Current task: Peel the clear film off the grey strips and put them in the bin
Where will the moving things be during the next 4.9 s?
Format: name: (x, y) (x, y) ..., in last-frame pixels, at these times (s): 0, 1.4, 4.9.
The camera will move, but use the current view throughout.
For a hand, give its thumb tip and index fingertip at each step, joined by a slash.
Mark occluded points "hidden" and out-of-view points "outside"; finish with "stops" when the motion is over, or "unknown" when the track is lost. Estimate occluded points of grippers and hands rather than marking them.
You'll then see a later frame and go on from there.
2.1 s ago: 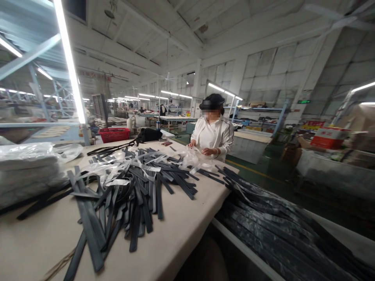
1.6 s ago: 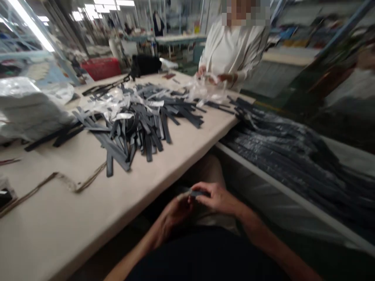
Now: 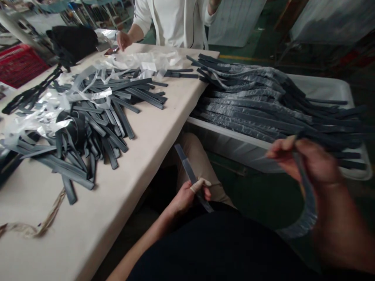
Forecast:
grey strip in clear film: (302, 222) (215, 181) hidden
left hand: (202, 178)/(207, 184) (205, 158)/(208, 165) unknown

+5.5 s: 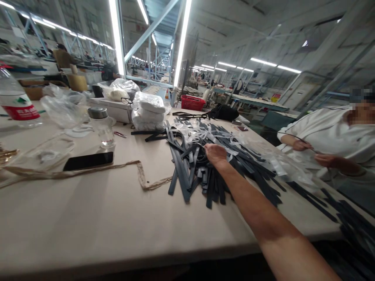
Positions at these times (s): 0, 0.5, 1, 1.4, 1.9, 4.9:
clear film sleeve: (200, 150) (210, 189) (211, 225) (224, 244) (233, 271) outside
right hand: (201, 145)/(204, 152) (225, 214)/(219, 211) (240, 279)/(232, 278) (231, 267)/(222, 267) (237, 253)/(230, 259) unknown

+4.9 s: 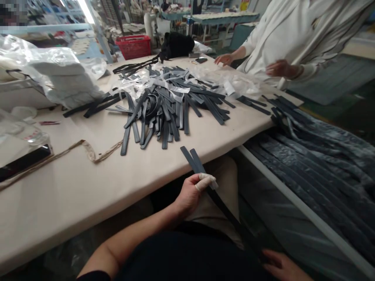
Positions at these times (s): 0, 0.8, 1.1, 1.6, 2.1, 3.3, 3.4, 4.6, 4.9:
clear film sleeve: (213, 183) (195, 193) (193, 187) (194, 188) (193, 188) (193, 190) (193, 190) (200, 201) (196, 191)
grey strip: (221, 208) (225, 191) (223, 204) (218, 213) (217, 213) (215, 213) (214, 213) (211, 208) (212, 205)
grey strip: (227, 212) (229, 197) (235, 209) (236, 222) (236, 221) (233, 222) (232, 222) (213, 205) (224, 201)
left hand: (212, 177)/(212, 180) (196, 187)/(196, 191) (191, 182)/(190, 185) (193, 183)/(192, 185) (193, 184)/(192, 186) (194, 185)/(192, 188) (194, 185)/(192, 188) (204, 196)/(202, 197) (202, 193)/(198, 195)

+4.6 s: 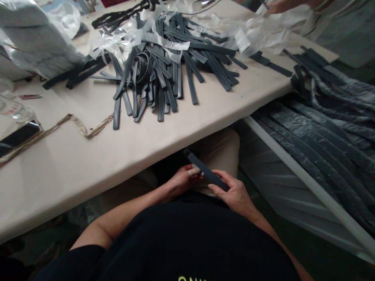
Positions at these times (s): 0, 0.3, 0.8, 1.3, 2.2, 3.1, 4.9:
clear film sleeve: (199, 173) (195, 163) (203, 169) (203, 166) (209, 167) (214, 170) (315, 216)
grey strip: (210, 179) (211, 176) (211, 174) (213, 174) (212, 171) (216, 172) (277, 207)
grey strip: (212, 176) (224, 172) (219, 168) (222, 168) (215, 161) (214, 157) hidden
left hand: (203, 168)/(201, 169) (201, 166)/(198, 167) (203, 167)/(200, 167) (204, 166)/(202, 165) (207, 166)/(206, 165) (214, 167)/(209, 168) (236, 137)/(241, 133)
right hand: (212, 184)/(210, 175) (225, 183)/(221, 180) (218, 179)/(214, 172) (220, 178)/(216, 171) (219, 173)/(216, 169) (221, 163)/(216, 162) unknown

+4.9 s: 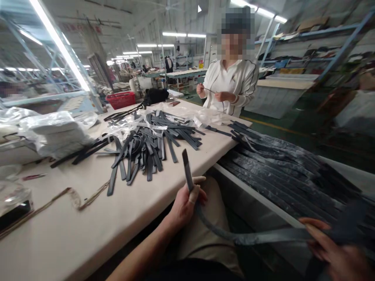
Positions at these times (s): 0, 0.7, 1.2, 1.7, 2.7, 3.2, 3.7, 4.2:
clear film sleeve: (258, 238) (212, 208) (206, 210) (226, 217) (326, 217) (328, 230) (323, 231) (287, 216)
grey strip: (237, 239) (205, 203) (202, 204) (214, 207) (305, 209) (302, 217) (298, 217) (272, 206)
grey strip: hidden (226, 177) (224, 186) (251, 192) outside outside outside outside
left hand: (196, 186)/(203, 182) (199, 223)/(203, 220) (198, 210)/(200, 211) (204, 216)/(203, 226) (243, 169)/(241, 160) (247, 175)/(242, 164) (240, 170)/(230, 160) (230, 167)/(222, 165)

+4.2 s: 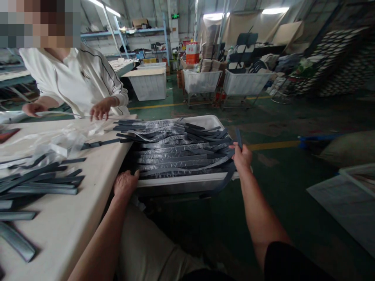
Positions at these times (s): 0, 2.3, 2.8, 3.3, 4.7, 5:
grey strip: (230, 173) hidden hidden hidden outside outside
left hand: (137, 171)/(131, 174) outside unknown

